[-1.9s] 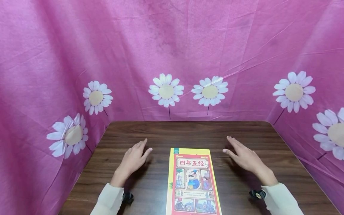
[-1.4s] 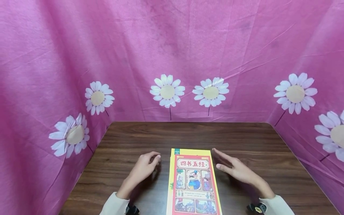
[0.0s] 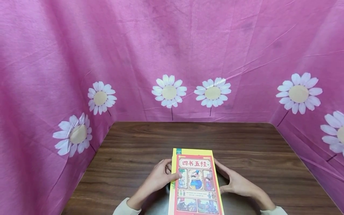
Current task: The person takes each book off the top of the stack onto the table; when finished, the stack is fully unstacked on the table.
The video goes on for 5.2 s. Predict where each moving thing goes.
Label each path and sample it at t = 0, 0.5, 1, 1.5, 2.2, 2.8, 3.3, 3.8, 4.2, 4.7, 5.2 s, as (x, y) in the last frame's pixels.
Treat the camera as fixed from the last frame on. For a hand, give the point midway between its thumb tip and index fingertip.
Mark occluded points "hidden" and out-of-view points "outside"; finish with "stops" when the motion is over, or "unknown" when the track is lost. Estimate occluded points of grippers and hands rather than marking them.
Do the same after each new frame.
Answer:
red illustrated book: (196, 185) (188, 181) (188, 181) (184, 179) (178, 170) (169, 158) (154, 141) (140, 128) (134, 126) (132, 130) (129, 134)
left hand: (181, 170) (176, 168) (176, 168) (175, 167) (169, 157) (164, 147) (149, 136) (134, 127) (128, 125) (125, 130) (122, 134)

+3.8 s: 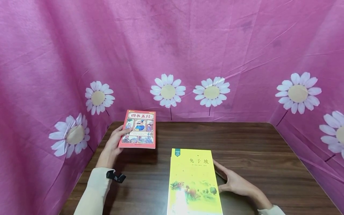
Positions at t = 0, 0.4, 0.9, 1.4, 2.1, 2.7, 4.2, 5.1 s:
red illustrated book: (139, 128) (133, 126) (130, 130) (127, 134) stops
left hand: (133, 127) (126, 125) (124, 130) (120, 134) (117, 138) (123, 131) (159, 148) (178, 173)

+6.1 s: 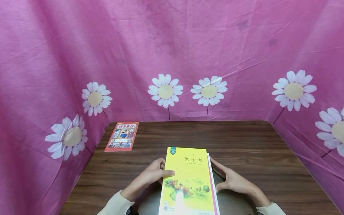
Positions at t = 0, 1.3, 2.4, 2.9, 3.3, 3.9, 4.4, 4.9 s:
yellow book: (187, 180) (183, 172) (165, 140) (159, 131) (154, 129) (151, 127) (152, 131) (152, 136)
left hand: (175, 173) (175, 161) (156, 135) (151, 127) (147, 124) (145, 123) (147, 128) (146, 131)

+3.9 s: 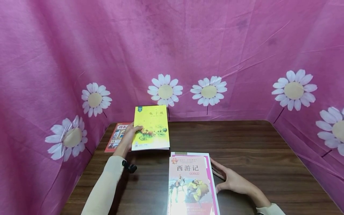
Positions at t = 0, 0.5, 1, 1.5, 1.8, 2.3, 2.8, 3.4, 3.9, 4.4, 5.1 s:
yellow book: (150, 127) (150, 132) (149, 136) (147, 137) stops
left hand: (144, 123) (146, 129) (146, 132) (147, 138) (153, 139) (153, 137) (152, 138) (153, 135) (160, 144) (167, 160) (177, 178)

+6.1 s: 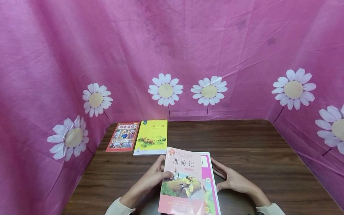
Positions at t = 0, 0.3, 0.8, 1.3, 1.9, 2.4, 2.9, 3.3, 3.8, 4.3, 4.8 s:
pale pink book: (182, 181) (182, 179) (181, 171) (180, 156) (179, 142) (180, 133) (181, 127) (182, 124) (183, 125) (184, 132) (184, 134)
left hand: (175, 170) (176, 166) (173, 160) (170, 147) (170, 133) (171, 125) (173, 119) (175, 117) (176, 120) (178, 125) (179, 129)

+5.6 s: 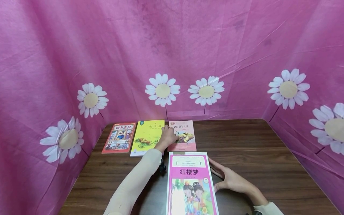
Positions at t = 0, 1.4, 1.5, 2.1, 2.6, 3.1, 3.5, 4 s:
left hand: (180, 138) (173, 133) (172, 136) (168, 160) (171, 173) stops
right hand: (214, 174) (215, 174) (215, 174) (215, 174) (215, 174) (215, 175) (214, 167) (210, 174)

